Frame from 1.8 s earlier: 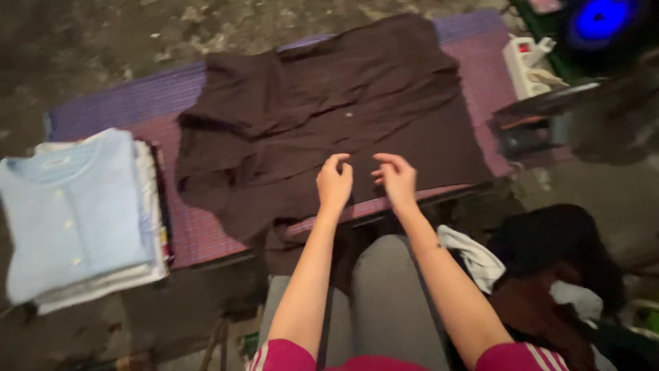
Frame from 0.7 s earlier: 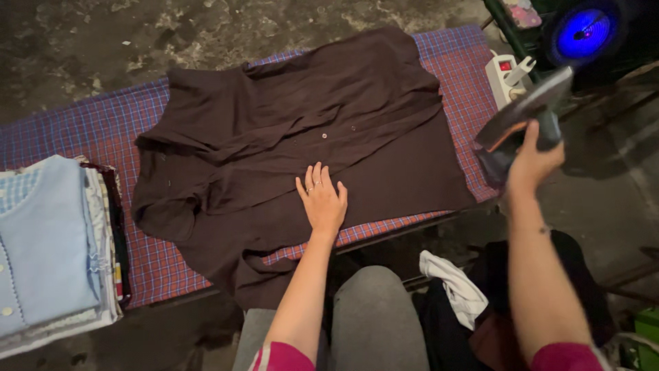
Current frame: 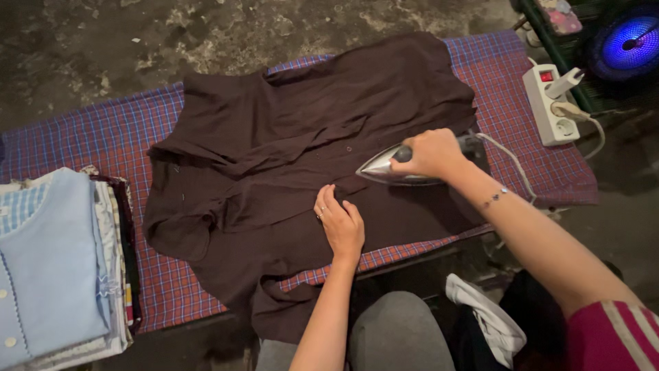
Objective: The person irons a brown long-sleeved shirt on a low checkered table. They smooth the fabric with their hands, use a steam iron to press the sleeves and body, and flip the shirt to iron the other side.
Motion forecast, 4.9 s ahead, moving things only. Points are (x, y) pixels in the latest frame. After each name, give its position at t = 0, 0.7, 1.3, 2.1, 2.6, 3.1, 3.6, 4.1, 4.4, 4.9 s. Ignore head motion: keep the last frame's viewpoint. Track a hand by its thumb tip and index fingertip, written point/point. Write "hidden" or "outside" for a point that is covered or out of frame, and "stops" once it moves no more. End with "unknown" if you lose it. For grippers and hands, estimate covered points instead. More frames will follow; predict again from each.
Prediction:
brown long-sleeved shirt: (314, 157) (314, 157) (314, 157) (314, 157) (314, 157) (314, 157) (314, 157) (324, 164) stops
steam iron: (417, 165) (417, 159) (404, 162) (474, 135) (437, 143) (454, 139) (404, 179) (417, 205) (404, 182) (386, 186)
left hand: (346, 202)/(331, 185) (347, 201)/(330, 186) (346, 201)/(326, 185) (342, 199)/(322, 183) (339, 199)/(320, 184) (341, 199)/(322, 184) (314, 204)/(296, 194) (301, 210)/(295, 202) (290, 219)/(283, 208) (290, 223)/(279, 213)
right hand: (391, 165)/(411, 150) (399, 151)/(418, 140) (384, 159)/(403, 148) (452, 131)/(466, 119) (411, 147)/(428, 132) (432, 137)/(449, 123) (379, 184)/(392, 172) (399, 188)/(416, 177) (388, 161)/(409, 150) (378, 163)/(400, 155)

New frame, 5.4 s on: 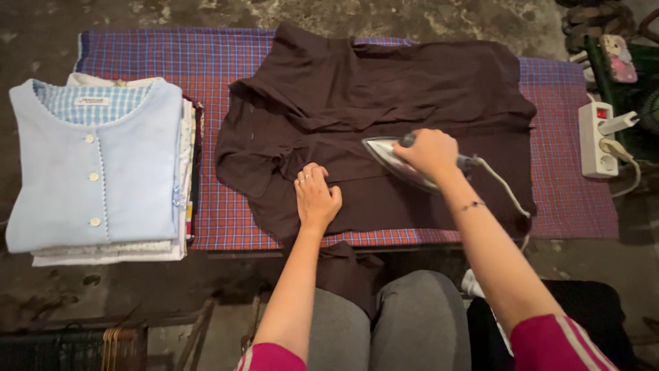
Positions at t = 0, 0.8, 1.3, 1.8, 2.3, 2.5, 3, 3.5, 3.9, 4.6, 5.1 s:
brown long-sleeved shirt: (373, 137) (367, 139) (367, 140) (358, 143) (363, 141) (363, 138) (354, 128) (357, 126) (354, 128) (361, 134) (365, 132)
steam iron: (412, 161) (414, 173) (404, 180) (478, 211) (430, 189) (374, 172) (386, 159) (363, 158) (365, 160) (373, 168) (354, 166)
left hand: (331, 188)/(324, 174) (327, 185)/(322, 178) (326, 184)/(323, 181) (320, 183)/(318, 179) (313, 185)/(310, 176) (312, 185)/(309, 180) (309, 184)/(304, 182) (307, 184)/(303, 183) (305, 185)/(293, 173) (286, 174)/(272, 168) (266, 158)/(267, 163)
right hand: (393, 146)/(411, 142) (398, 156)/(419, 157) (393, 163)/(412, 166) (481, 190)/(503, 197) (424, 165)/(442, 171) (357, 153)/(383, 144) (371, 143)/(393, 142) (348, 145)/(369, 144) (347, 145)/(368, 139) (354, 157)/(373, 157) (333, 160)/(351, 153)

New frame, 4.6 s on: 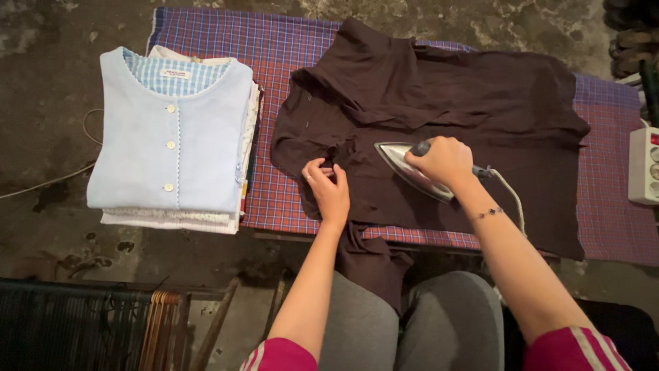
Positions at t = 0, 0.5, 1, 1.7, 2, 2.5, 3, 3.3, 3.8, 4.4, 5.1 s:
steam iron: (422, 169) (404, 165) (398, 165) (406, 165) (409, 164) (400, 163) (391, 161) (397, 164) (393, 173) (376, 169) (470, 180)
left hand: (337, 165)/(324, 158) (317, 147)/(317, 152) (321, 158)/(320, 156) (334, 158)/(332, 157) (344, 149)/(335, 156) (325, 157)/(321, 165) (324, 160)/(323, 169) (326, 164)/(323, 172) (320, 163)/(316, 162) (315, 167)/(313, 166) (338, 165)/(328, 168)
right hand: (407, 156)/(423, 158) (385, 156)/(401, 152) (380, 149)/(401, 145) (391, 154)/(409, 152) (394, 155)/(411, 152) (379, 155)/(397, 147) (370, 154)/(385, 144) (380, 152)/(398, 150) (375, 168)/(393, 159) (357, 165)/(374, 155) (457, 160)/(479, 158)

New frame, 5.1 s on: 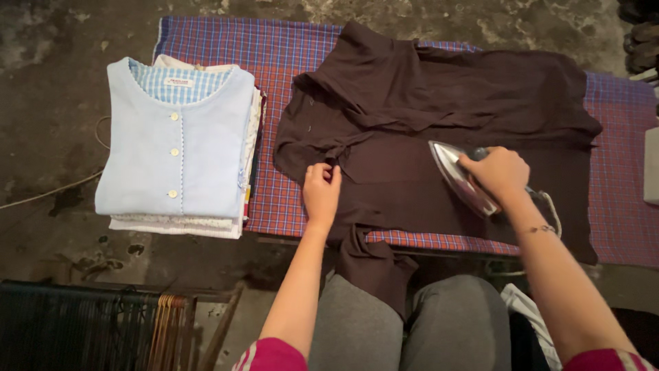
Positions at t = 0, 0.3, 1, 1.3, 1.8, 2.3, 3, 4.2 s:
brown long-sleeved shirt: (435, 137) (429, 141) (428, 141) (431, 136) (424, 145) (420, 130) (414, 130) (418, 126)
steam iron: (472, 180) (484, 180) (486, 180) (475, 160) (395, 149) (375, 146) (349, 146) (398, 163)
left hand: (338, 167)/(328, 169) (368, 190)/(365, 176) (396, 173)/(398, 163) (303, 159)/(271, 151) (284, 148)/(269, 136) (270, 152)/(258, 142) (269, 151)/(252, 142) (282, 137)/(265, 136)
right hand: (458, 161)/(480, 158) (485, 160)/(499, 172) (492, 162)/(503, 178) (476, 142)/(496, 152) (376, 141)/(394, 131) (357, 143)/(375, 133) (334, 144)/(350, 134) (386, 144)/(410, 140)

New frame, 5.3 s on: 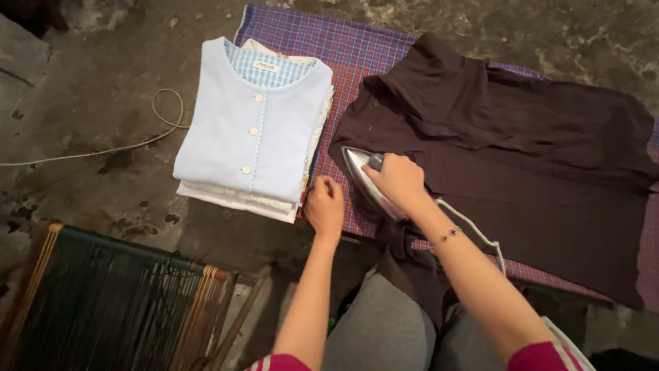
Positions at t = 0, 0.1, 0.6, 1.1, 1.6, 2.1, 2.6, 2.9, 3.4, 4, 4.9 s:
steam iron: (376, 180) (372, 178) (358, 177) (394, 196) (396, 198) (446, 221) (418, 212) (457, 221) (631, 267) (643, 210) outside
left hand: (333, 181)/(330, 182) (332, 187)/(330, 189) (327, 192)/(326, 192) (331, 190)/(329, 190) (333, 190)/(331, 190) (364, 211)/(352, 214) (361, 210)/(355, 215) (363, 211)/(358, 216) (432, 189)/(426, 182) (471, 186)/(474, 182) (492, 192)/(498, 179)
right hand: (363, 168)/(386, 168) (358, 162)/(382, 164) (349, 161)/(372, 162) (389, 176)/(411, 177) (386, 181)/(406, 180) (429, 197)/(448, 192) (389, 202)/(405, 190) (416, 206)/(434, 198) (547, 236)/(561, 239) (549, 191)/(569, 199) (592, 206)/(610, 224)

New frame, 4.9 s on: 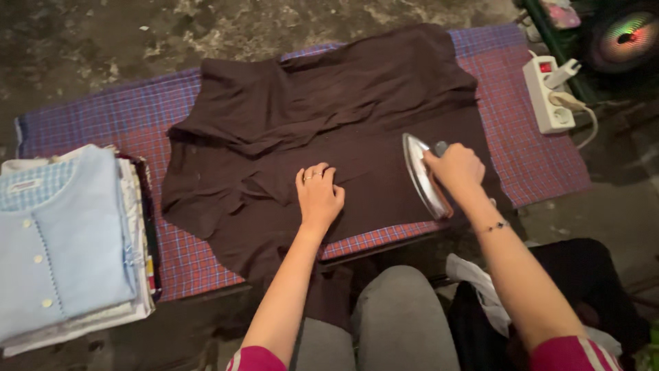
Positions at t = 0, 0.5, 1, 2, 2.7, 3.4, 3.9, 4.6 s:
brown long-sleeved shirt: (332, 144) (332, 144) (332, 144) (332, 144) (343, 152) (296, 169) (303, 190) (326, 239)
steam iron: (435, 177) (503, 164) (565, 160) (598, 150) (580, 191) stops
left hand: (334, 186)/(332, 171) (411, 187)/(403, 161) (422, 190)/(413, 163) (442, 204)/(440, 182) (236, 246)/(188, 256) (275, 262)/(264, 248) (340, 289)/(334, 279) (288, 216)/(283, 200)
right hand: (424, 153)/(450, 159) (477, 142)/(502, 150) (533, 135)/(550, 147) (537, 173)/(551, 168) (478, 185)/(490, 186) (381, 288)/(386, 265) (306, 202)/(334, 187) (318, 352)/(321, 321)

